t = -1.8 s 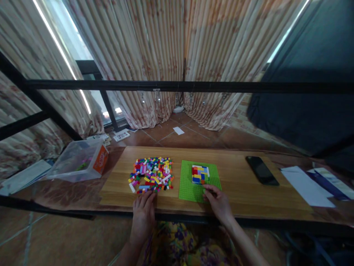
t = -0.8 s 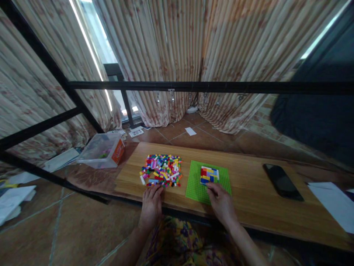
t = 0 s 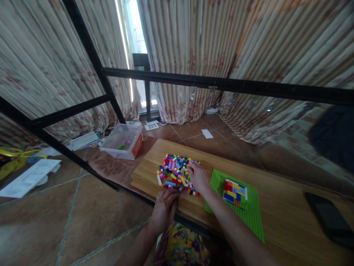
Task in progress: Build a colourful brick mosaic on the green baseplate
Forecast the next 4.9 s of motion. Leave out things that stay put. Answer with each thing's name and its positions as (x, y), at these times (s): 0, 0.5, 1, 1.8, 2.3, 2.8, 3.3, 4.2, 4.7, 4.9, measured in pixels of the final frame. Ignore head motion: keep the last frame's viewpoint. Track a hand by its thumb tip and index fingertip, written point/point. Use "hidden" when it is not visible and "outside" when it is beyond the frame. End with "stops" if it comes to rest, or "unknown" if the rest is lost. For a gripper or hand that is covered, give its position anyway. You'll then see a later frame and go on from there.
pink brick: hidden (184, 163) (197, 180) (248, 200) (252, 198) (250, 199) (228, 192) (195, 181) (197, 184) hidden
left hand: (176, 202)/(182, 197) (176, 202)/(182, 196) (175, 200)/(181, 194) (177, 198)/(180, 192) (177, 199)/(181, 192) (177, 199)/(181, 192) (176, 200)/(182, 194) (176, 202)/(182, 195) (167, 181)/(171, 177) (169, 179)/(172, 179)
right hand: (189, 169)/(185, 168) (184, 162)/(181, 165) (200, 189)/(194, 188) (248, 200)/(245, 198) (250, 197)/(247, 196) (245, 197)/(245, 198) unknown

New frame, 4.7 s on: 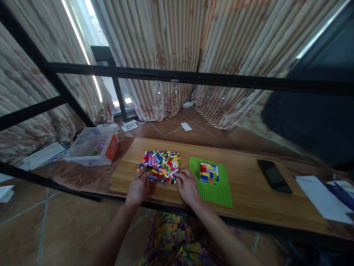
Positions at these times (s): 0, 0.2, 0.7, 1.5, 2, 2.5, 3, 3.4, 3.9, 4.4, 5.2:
yellow brick: hidden hidden hidden hidden (164, 179) (170, 186) (169, 189) (185, 190) (216, 178) stops
left hand: (148, 178)/(152, 173) (150, 175)/(153, 175) (152, 176)/(154, 177) (152, 180)/(155, 175) (166, 180)/(167, 181) (172, 186)/(172, 189) (170, 188)/(169, 185) (185, 193)/(185, 191) (191, 194)/(193, 191) (192, 194)/(193, 190) (186, 197)/(189, 194)
right hand: (179, 179)/(174, 177) (184, 183)/(179, 182) (190, 185)/(185, 184) (163, 176)/(164, 170) (166, 183)/(165, 177) (174, 181)/(172, 183) (183, 178)/(179, 176) (187, 193)/(183, 193) (217, 179)/(214, 180) (216, 178)/(214, 177) (218, 180)/(217, 178)

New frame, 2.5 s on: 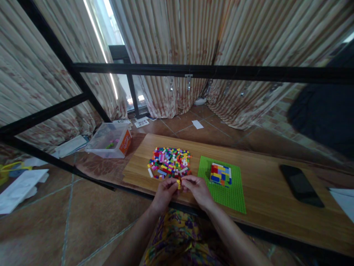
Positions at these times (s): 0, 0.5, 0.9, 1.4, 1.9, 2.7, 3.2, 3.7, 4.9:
yellow brick: (179, 184) (178, 187) (194, 190) (228, 180) stops
left hand: (181, 183)/(180, 187) (179, 185)/(177, 182) (194, 192)/(193, 190) (200, 194)/(202, 191) (201, 194)/(202, 190) (194, 196)/(197, 193) (186, 184)/(189, 182) (199, 179)/(199, 180) (227, 177)/(225, 177)
right hand: (183, 179)/(180, 180) (192, 176)/(188, 174) (196, 192)/(191, 192) (229, 181)/(226, 181) (227, 180)/(225, 179) (230, 182)/(229, 181) (239, 192)/(236, 190) (255, 198)/(251, 196) (253, 198)/(248, 195)

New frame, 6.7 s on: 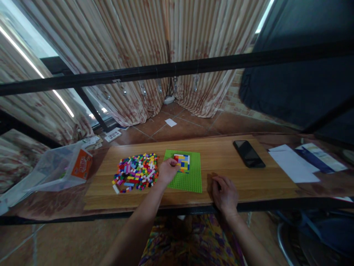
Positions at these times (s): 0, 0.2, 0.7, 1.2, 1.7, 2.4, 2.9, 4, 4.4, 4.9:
long light blue brick: (128, 185) (128, 185) (128, 185) (128, 185) (128, 185) (135, 184) (177, 195) (186, 171) stops
left hand: (178, 166)/(178, 165) (178, 167)/(178, 166) (176, 174)/(178, 170) (131, 189)/(134, 183) (125, 187)/(130, 185) (133, 188)/(134, 188) (173, 198)/(174, 199) (178, 184)/(181, 170) stops
right hand: (215, 181)/(212, 179) (215, 182)/(213, 179) (214, 182)/(214, 180) (215, 183)/(215, 180) (214, 183)/(214, 180) (215, 182)/(214, 179) (185, 197)/(181, 193) (192, 171)/(190, 171) stops

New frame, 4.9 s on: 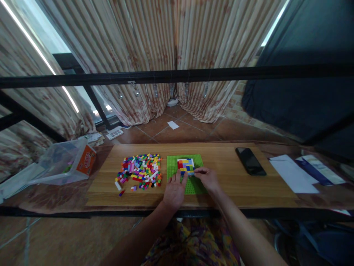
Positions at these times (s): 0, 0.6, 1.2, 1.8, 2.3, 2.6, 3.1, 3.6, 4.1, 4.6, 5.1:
green baseplate with brick mosaic: (186, 173) (196, 179) (193, 174) stops
long white brick: hidden hidden hidden hidden hidden hidden (188, 191) (191, 177) stops
left hand: (181, 184)/(187, 173) (195, 195)/(195, 178) (186, 191)/(185, 172) (149, 181)/(151, 179) (154, 179)/(156, 176) (152, 175)/(154, 174) (186, 190)/(183, 200) (178, 177)/(181, 177) (185, 176)/(184, 176) stops
right hand: (194, 173)/(193, 172) (207, 167)/(206, 165) (200, 170)/(199, 167) (202, 179)/(201, 176) (202, 179)/(201, 177) (202, 179)/(201, 176) (192, 195)/(187, 191) (197, 178)/(194, 178) (195, 177)/(194, 175) (200, 175)/(199, 173) (198, 174)/(198, 171)

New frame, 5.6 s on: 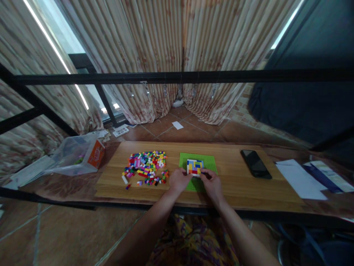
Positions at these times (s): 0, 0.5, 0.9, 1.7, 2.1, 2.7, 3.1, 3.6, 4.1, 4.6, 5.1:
left hand: (191, 175)/(188, 175) (160, 188)/(163, 183) (151, 188)/(154, 184) (160, 181)/(162, 178) (162, 180)/(162, 179) (182, 178)/(185, 178) (189, 175)/(191, 176) (191, 174)/(193, 176) (191, 174)/(193, 175) (190, 174)/(192, 174) (188, 175)/(191, 174)
right hand: (202, 173)/(201, 170) (210, 176)/(209, 174) (208, 178)/(206, 177) stops

